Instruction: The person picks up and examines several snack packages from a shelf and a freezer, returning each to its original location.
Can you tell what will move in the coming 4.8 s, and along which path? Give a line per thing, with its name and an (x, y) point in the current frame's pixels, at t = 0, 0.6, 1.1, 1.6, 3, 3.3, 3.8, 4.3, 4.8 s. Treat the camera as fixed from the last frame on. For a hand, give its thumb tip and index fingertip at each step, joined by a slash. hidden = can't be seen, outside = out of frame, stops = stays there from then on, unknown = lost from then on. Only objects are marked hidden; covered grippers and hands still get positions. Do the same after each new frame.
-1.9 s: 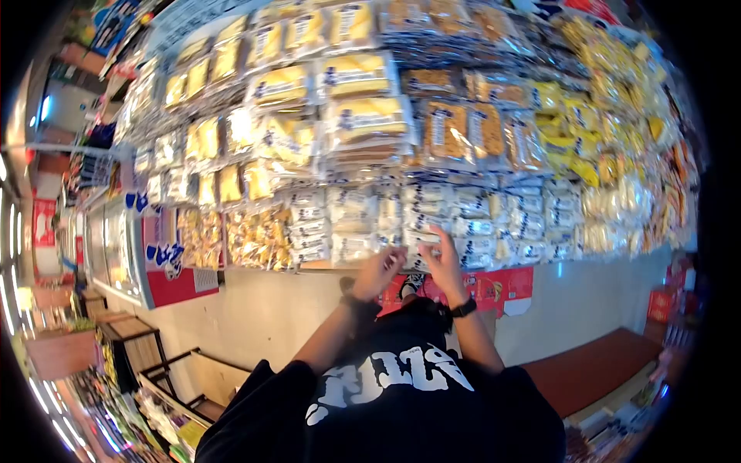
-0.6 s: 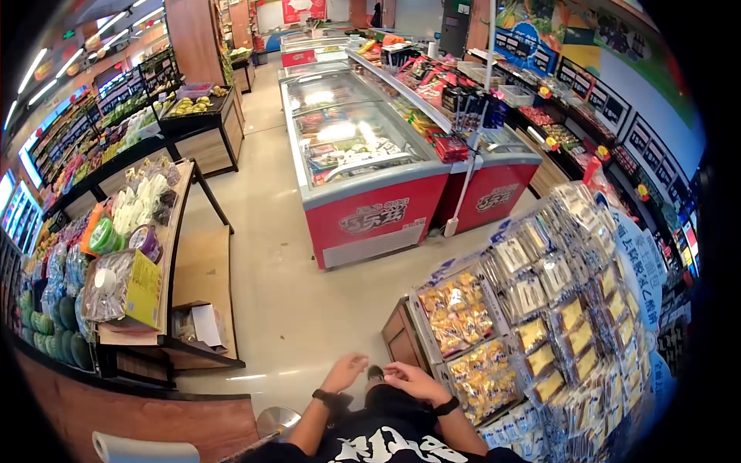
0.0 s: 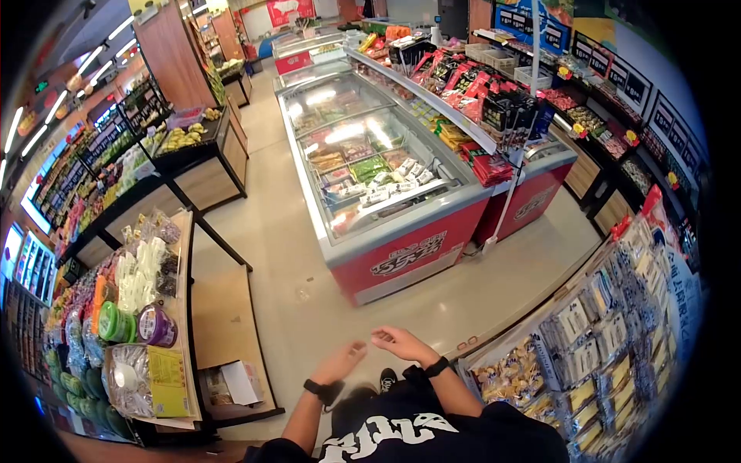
white snack packet with blue print: hidden (338, 187) (338, 187) (351, 189) (347, 240) (361, 300) outside outside outside
left hand: (366, 351)/(362, 347) (336, 254)/(337, 255) (342, 195)/(336, 194) (343, 195)/(335, 194) (337, 235)/(340, 230) (349, 291)/(361, 288) (372, 454)/(384, 451) outside outside
right hand: (375, 342)/(374, 335) (371, 256)/(376, 252) (359, 188)/(367, 187) (354, 188)/(364, 183) (346, 253)/(358, 247) (358, 318)/(373, 311) outside outside outside

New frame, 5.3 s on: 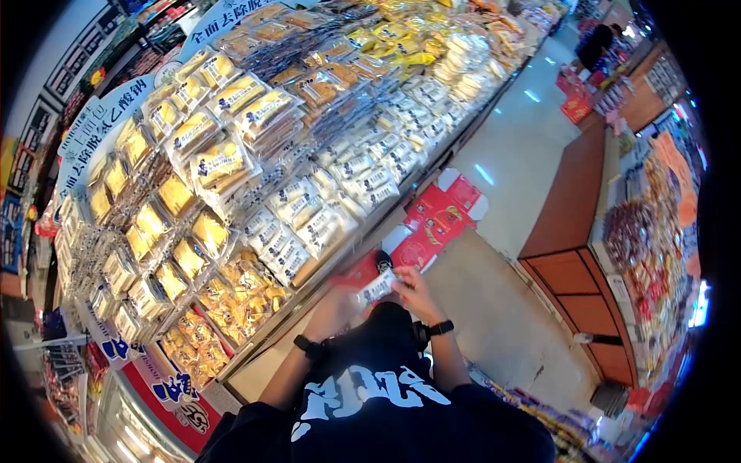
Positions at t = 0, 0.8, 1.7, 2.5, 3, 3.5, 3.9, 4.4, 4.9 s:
white snack packet with blue print: (376, 289) (353, 148) hidden hidden hidden hidden hidden hidden hidden
left hand: (357, 308)/(355, 292) (355, 164)/(335, 155) (357, 284)/(349, 281) (272, 385)/(273, 381) (222, 442)/(232, 439) (190, 452)/(200, 452) outside outside outside
right hand: (394, 284)/(395, 273) (365, 145)/(366, 135) (346, 208)/(346, 207) (257, 396)/(262, 389) (227, 436)/(234, 430) (196, 451)/(200, 451) outside outside (148, 457)/(149, 452)

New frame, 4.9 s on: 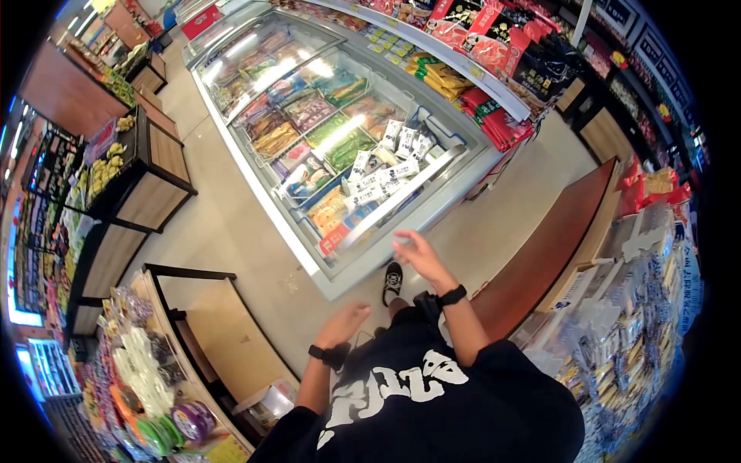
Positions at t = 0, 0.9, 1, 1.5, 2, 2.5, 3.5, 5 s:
white snack packet with blue print: (362, 198) (356, 184) (354, 187) (323, 199) (338, 297) outside outside outside
left hand: (369, 311)/(366, 307) (345, 196)/(350, 204) (345, 203)/(348, 208) (320, 200)/(322, 203) (342, 275)/(347, 272) outside outside outside
right hand: (395, 245)/(395, 235) (352, 191)/(374, 183) (350, 192)/(372, 185) (343, 215)/(358, 210) (343, 313)/(348, 313) outside outside outside

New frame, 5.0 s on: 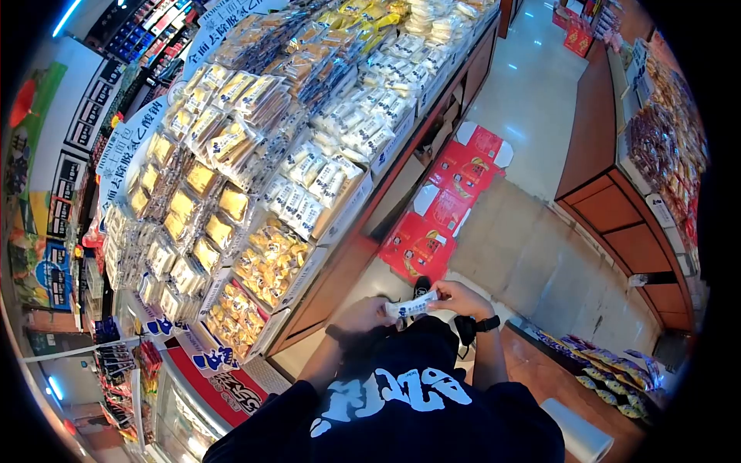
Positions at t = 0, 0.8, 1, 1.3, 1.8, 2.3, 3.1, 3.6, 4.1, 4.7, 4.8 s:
white snack packet with blue print: (412, 307) (350, 230) (332, 226) (305, 219) (303, 209) (304, 211) hidden hidden hidden hidden hidden
left hand: (395, 321)/(392, 311) (332, 244)/(327, 247) (317, 244)/(314, 247) (298, 235)/(294, 237) (296, 228)/(285, 227) (322, 216)/(319, 223) (307, 282)/(304, 279) (303, 390)/(299, 387) (275, 416)/(274, 413) (238, 434)/(238, 431) (236, 432)/(236, 429)
right hand: (429, 306)/(430, 298) (365, 227)/(363, 220) (343, 215)/(341, 208) (310, 210)/(302, 191) (321, 194)/(318, 187) (338, 176)/(336, 177) (316, 271)/(313, 275) (311, 381)/(315, 372) (281, 416)/(289, 403) (233, 436)/(239, 430) (236, 431)/(241, 425)

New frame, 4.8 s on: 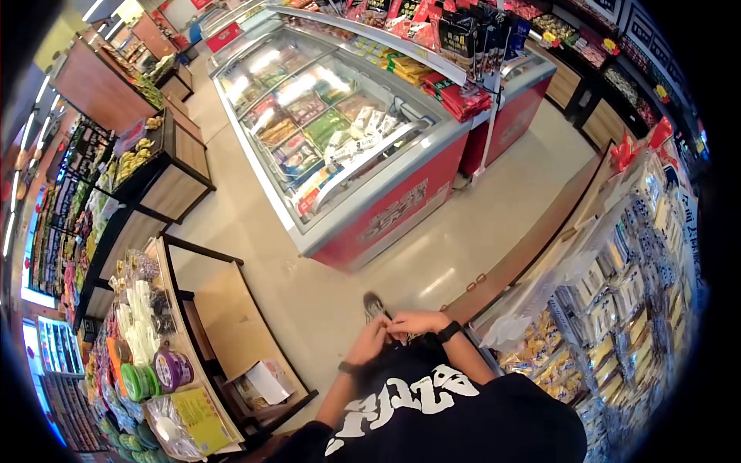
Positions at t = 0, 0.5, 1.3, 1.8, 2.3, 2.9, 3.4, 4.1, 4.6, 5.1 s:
white snack packet with blue print: hidden (365, 139) (365, 139) (361, 142) (357, 138) (372, 150) (331, 186) (356, 247) (388, 388) outside
left hand: (386, 330)/(392, 331) (352, 229)/(361, 225) (350, 155)/(354, 156) (351, 151)/(342, 154) (354, 141)/(353, 146) (360, 146)/(361, 145) (320, 195)/(323, 186) (336, 258)/(349, 248) (367, 385)/(371, 380) outside/(374, 457)
right hand: (388, 330)/(396, 339) (361, 226)/(370, 231) (354, 151)/(359, 153) (358, 123)/(375, 129) (355, 130)/(372, 132) (382, 150)/(385, 151) (335, 184)/(339, 180) (353, 245)/(361, 249) (396, 402)/(393, 400) outside

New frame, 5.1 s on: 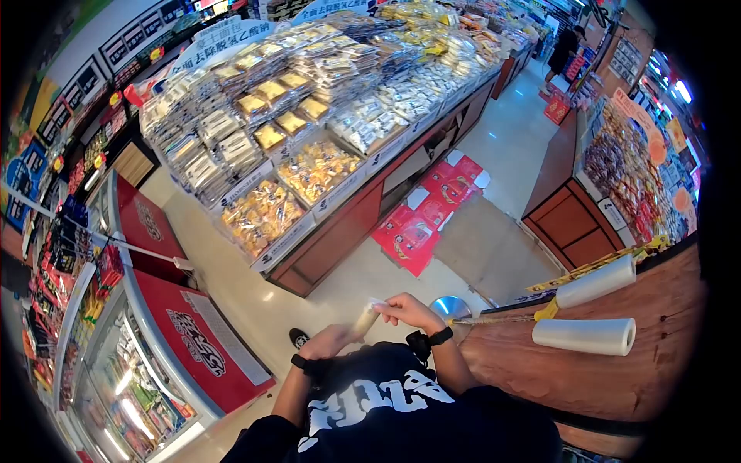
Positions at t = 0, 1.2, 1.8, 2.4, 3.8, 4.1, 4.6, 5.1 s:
white snack packet with blue print: (366, 318) (409, 156) (375, 127) (372, 129) hidden hidden hidden hidden
left hand: (360, 334)/(361, 337) (400, 171)/(394, 162) (366, 142)/(359, 142) (365, 145)/(360, 146) (347, 263)/(349, 263) (371, 376)/(370, 376) (452, 403)/(447, 401) (444, 433)/(441, 430)
right hand: (377, 307)/(384, 319) (420, 168)/(421, 161) (384, 129)/(386, 127) (384, 132)/(384, 129) (376, 203)/(377, 203) (381, 195)/(387, 197) (363, 193)/(368, 196) (274, 295)/(283, 293)

